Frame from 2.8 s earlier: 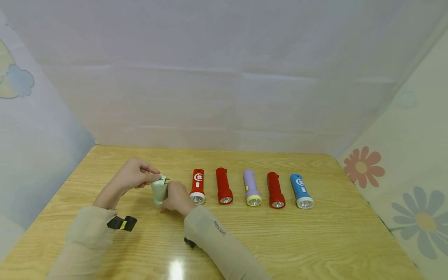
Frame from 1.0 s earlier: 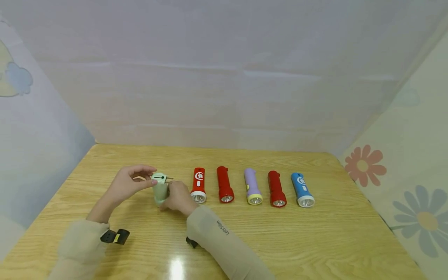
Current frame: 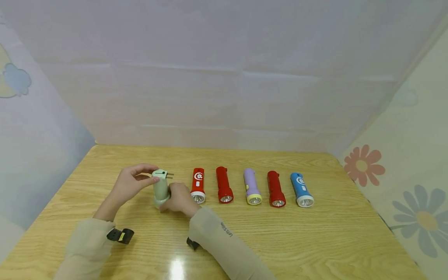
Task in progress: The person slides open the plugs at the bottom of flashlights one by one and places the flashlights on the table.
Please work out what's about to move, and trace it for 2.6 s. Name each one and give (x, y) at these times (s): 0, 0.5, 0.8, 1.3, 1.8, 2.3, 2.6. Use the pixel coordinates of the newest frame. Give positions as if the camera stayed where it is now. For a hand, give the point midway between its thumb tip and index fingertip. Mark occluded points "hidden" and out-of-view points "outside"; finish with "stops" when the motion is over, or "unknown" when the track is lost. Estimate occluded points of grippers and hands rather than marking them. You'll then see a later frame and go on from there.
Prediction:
left hand: (163, 174) (164, 170) (164, 169) (166, 168) (167, 164) stops

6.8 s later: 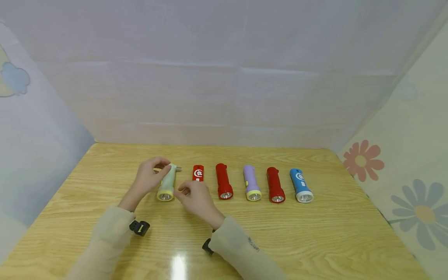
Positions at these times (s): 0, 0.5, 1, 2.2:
left hand: (174, 166) (177, 173) (180, 172) (195, 163)
right hand: (180, 193) (192, 197) (204, 194) (203, 189)

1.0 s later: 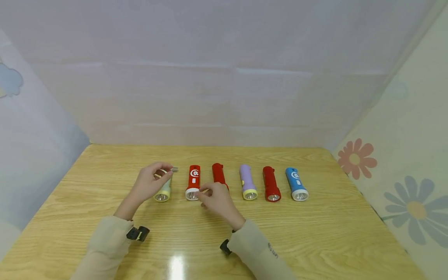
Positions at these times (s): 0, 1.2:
left hand: (176, 172) (192, 163)

